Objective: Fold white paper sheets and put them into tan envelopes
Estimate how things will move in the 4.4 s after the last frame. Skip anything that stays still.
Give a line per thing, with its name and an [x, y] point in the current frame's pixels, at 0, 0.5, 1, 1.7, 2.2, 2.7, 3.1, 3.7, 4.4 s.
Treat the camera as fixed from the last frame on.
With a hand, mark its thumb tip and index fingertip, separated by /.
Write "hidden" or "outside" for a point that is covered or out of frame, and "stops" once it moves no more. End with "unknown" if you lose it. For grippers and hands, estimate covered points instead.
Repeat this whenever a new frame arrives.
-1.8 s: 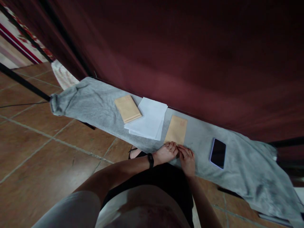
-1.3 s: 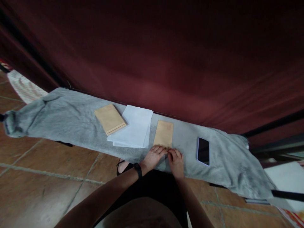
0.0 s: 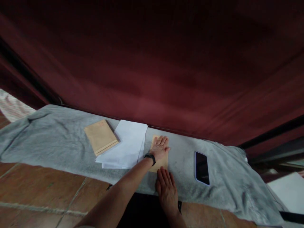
single tan envelope: [159, 154] [159, 153] [159, 153] [158, 155] [159, 152] [166, 149] [163, 154] stops
left hand: [169, 149]/[169, 141] [162, 167]/[165, 159] [158, 192]/[160, 171] [153, 179]/[154, 168] [155, 166]/[152, 152] [162, 164]/[159, 151] [155, 166]/[156, 153] [170, 155]/[171, 146] [169, 160]/[172, 152]
right hand: [160, 183]/[158, 171] [160, 184]/[158, 173] [161, 185]/[159, 174] [163, 185]/[164, 173] [161, 176]/[162, 167] [165, 167]/[160, 167] [164, 174]/[159, 174] [163, 179]/[165, 167] [165, 184]/[162, 172]

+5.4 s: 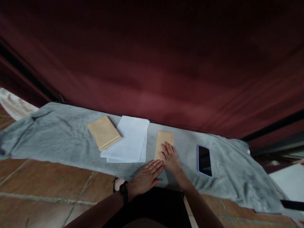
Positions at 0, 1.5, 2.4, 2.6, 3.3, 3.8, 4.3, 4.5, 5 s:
single tan envelope: [164, 146] [164, 148] [166, 149] [167, 149] [190, 156] [190, 155] [187, 158] stops
left hand: [161, 181]/[165, 168] [160, 182]/[165, 169] [159, 179]/[161, 165] [161, 180]/[163, 166] [177, 183]/[185, 173] [168, 173]/[172, 163] [137, 161]/[139, 156] [135, 159]/[138, 159] [133, 155]/[133, 158]
right hand: [163, 154]/[163, 145] [165, 166]/[165, 156] [175, 164]/[174, 160] [176, 164]/[173, 163] [198, 174]/[195, 173] [184, 171]/[182, 166] [184, 173]/[182, 168] stops

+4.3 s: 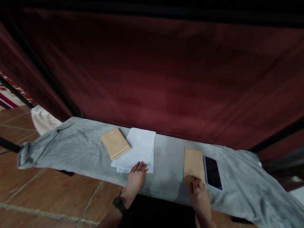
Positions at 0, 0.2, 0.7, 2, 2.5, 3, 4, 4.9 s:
white paper sheet: [139, 149] [137, 148] [137, 149] [163, 161] [164, 160] [168, 159] [158, 158] [158, 158]
stack of white paper: [138, 152] [138, 152] [138, 152] [138, 152] [138, 152] [138, 152] [135, 151] [127, 152]
left hand: [145, 170]/[146, 166] [144, 168]/[146, 169] [142, 164]/[142, 167] [121, 157]/[121, 151] [117, 150]/[110, 152] [153, 169]/[154, 159] [117, 154]/[114, 156] [114, 159]/[112, 157]
right hand: [192, 184]/[190, 179] [192, 185]/[191, 180] [192, 185]/[191, 180] [174, 176]/[177, 166] [166, 178]/[167, 168] [167, 175]/[168, 165] [147, 164]/[148, 157] [141, 167]/[142, 157]

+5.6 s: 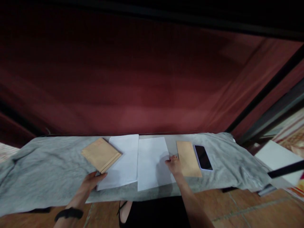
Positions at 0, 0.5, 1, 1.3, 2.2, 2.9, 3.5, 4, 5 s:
white paper sheet: [154, 161] [161, 159] [168, 157] [170, 157] [169, 156] [166, 157] [165, 155] [164, 153] [165, 158]
right hand: [169, 161]/[170, 159] [174, 161]/[172, 157] [180, 159]/[180, 152] [199, 158]/[208, 154] [177, 162]/[175, 154] [166, 162]/[165, 154] [162, 147]/[161, 143] [167, 144]/[169, 138] [171, 182]/[172, 169]

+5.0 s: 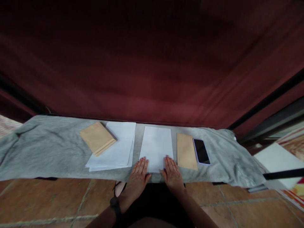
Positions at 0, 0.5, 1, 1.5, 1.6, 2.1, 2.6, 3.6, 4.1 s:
left hand: [149, 174]/[148, 162] [155, 168]/[158, 158] [158, 157]/[158, 147] [156, 139]/[154, 133] [157, 139]/[157, 133] [151, 134]/[148, 129] [155, 154]/[157, 146] [145, 171]/[151, 164] [143, 175]/[152, 165]
right hand: [162, 171]/[164, 159] [163, 171]/[163, 160] [161, 169]/[163, 158] [162, 161]/[162, 152] [162, 150]/[161, 143] [163, 136]/[167, 131] [157, 152]/[158, 144] [163, 171]/[165, 159] [164, 178]/[165, 164]

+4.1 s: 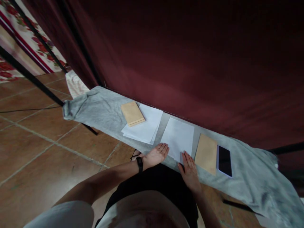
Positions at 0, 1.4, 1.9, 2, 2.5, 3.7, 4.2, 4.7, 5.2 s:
left hand: [160, 154]/[170, 151] [162, 140]/[163, 141] [162, 138]/[162, 129] [162, 138]/[163, 128] [161, 139]/[165, 133] [171, 139]/[170, 130] [172, 137]/[170, 129] [171, 137]/[170, 129] [173, 144]/[174, 136]
right hand: [178, 165]/[182, 154] [192, 157]/[191, 153] [189, 150]/[188, 150] [189, 151]/[189, 148] [189, 150]/[188, 146] [181, 141]/[187, 136] [181, 141]/[186, 136] [178, 140]/[183, 134] [180, 142]/[186, 137]

